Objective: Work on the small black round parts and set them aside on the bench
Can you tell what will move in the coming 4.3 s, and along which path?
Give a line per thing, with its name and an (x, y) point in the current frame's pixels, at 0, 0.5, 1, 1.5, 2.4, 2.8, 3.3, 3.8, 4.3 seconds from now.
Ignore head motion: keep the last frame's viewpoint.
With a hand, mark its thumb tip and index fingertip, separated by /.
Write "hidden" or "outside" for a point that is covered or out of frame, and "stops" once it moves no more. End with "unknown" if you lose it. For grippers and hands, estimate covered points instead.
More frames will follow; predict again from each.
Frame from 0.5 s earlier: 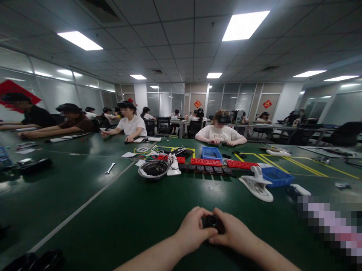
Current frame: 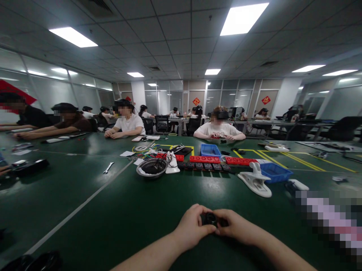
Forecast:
right hand: (217, 233)/(213, 227) (217, 233)/(213, 227) (211, 232)/(213, 223) (218, 240)/(213, 223) (217, 233)/(213, 226) (213, 234)/(216, 224) (221, 241)/(214, 223) stops

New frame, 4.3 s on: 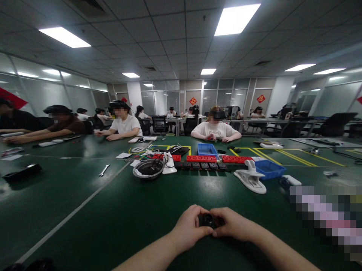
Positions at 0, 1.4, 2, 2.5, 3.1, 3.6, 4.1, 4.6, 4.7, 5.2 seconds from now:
small black round cap: (208, 220) (207, 218) (207, 218) (210, 206) (218, 207) (215, 211) (216, 211) (215, 216) (210, 215) (201, 209)
small black round base: (203, 222) (202, 221) (202, 222) (204, 223) (199, 222) (106, 220) (66, 235) (61, 243) stops
left hand: (211, 232)/(210, 218) (209, 231)/(208, 216) (208, 232)/(206, 216) (209, 233)/(206, 221) (206, 234)/(203, 220) (108, 229)/(111, 218) (73, 242)/(70, 230) (214, 227)/(208, 200) (216, 228)/(211, 206) (202, 215)/(206, 208)
right hand: (216, 237)/(211, 226) (210, 239)/(209, 222) (204, 232)/(203, 218) (211, 214)/(206, 201) (217, 214)/(215, 204) (214, 218)/(209, 203) (214, 219)/(209, 205) (217, 232)/(206, 201) (223, 222)/(210, 200) (221, 207)/(216, 198)

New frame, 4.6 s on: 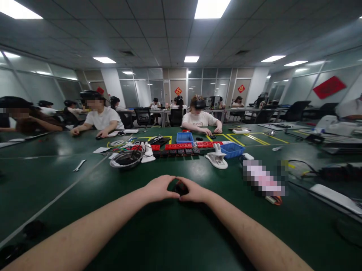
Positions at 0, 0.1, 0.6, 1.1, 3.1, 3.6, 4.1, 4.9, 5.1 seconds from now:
small black round cap: (180, 188) (176, 188) (170, 185) hidden (33, 224) stops
black round threaded fitting: outside outside outside outside outside hidden hidden (173, 210) (173, 210)
left hand: (178, 196)/(177, 178) (180, 197)/(180, 182) (171, 190)/(176, 185) unknown
right hand: (182, 199)/(175, 179) (187, 192)/(179, 178) (187, 182)/(185, 176) (187, 181)/(184, 178) (183, 180)/(183, 178) (183, 181)/(183, 179) (184, 181)/(183, 179) (185, 187)/(180, 182) (190, 208)/(179, 195)

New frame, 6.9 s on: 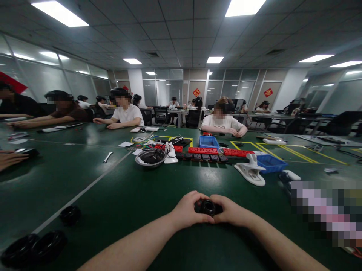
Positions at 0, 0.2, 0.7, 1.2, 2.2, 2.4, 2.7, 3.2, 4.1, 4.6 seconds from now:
left hand: (214, 222)/(210, 202) (210, 219)/(211, 200) (210, 219)/(211, 202) (209, 216)/(203, 201) (210, 218)/(208, 204) (210, 219)/(208, 204) (211, 220)/(206, 204) (209, 217)/(206, 202) (210, 219)/(211, 203) (213, 221)/(208, 203)
right hand: (211, 222)/(207, 210) (212, 223)/(206, 209) (212, 222)/(205, 212) (205, 218)/(210, 208) (212, 223)/(204, 208) (212, 223)/(204, 208) (209, 224)/(209, 210) (205, 223)/(203, 200) (215, 222)/(206, 208) (213, 224)/(209, 210)

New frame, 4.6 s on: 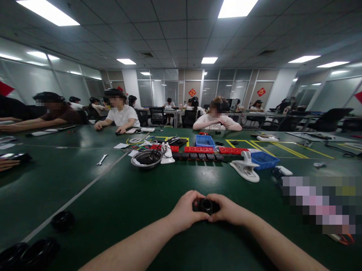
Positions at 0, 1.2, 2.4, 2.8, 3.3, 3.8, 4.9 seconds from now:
left hand: (209, 218)/(205, 201) (207, 215)/(206, 200) (205, 211)/(200, 198) (206, 213)/(206, 198) (206, 212)/(206, 197) (206, 212)/(206, 197) (208, 215)/(207, 201)
right hand: (210, 221)/(205, 208) (210, 218)/(204, 207) (202, 212)/(206, 206) (209, 218)/(202, 204) (209, 217)/(202, 205) (211, 218)/(203, 207) (212, 218)/(204, 207)

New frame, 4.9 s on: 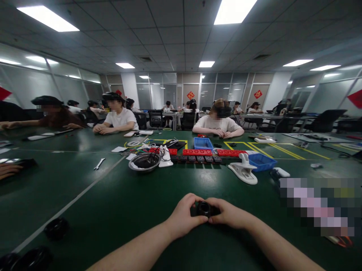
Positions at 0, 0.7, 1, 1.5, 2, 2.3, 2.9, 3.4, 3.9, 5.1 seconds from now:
right hand: (210, 223)/(202, 211) (209, 223)/(202, 211) (207, 225)/(205, 211) (203, 226)/(200, 206) (208, 223)/(201, 211) (208, 222)/(201, 211) (207, 222)/(202, 211) (203, 222)/(205, 211) (207, 226)/(199, 208) (201, 218)/(205, 209)

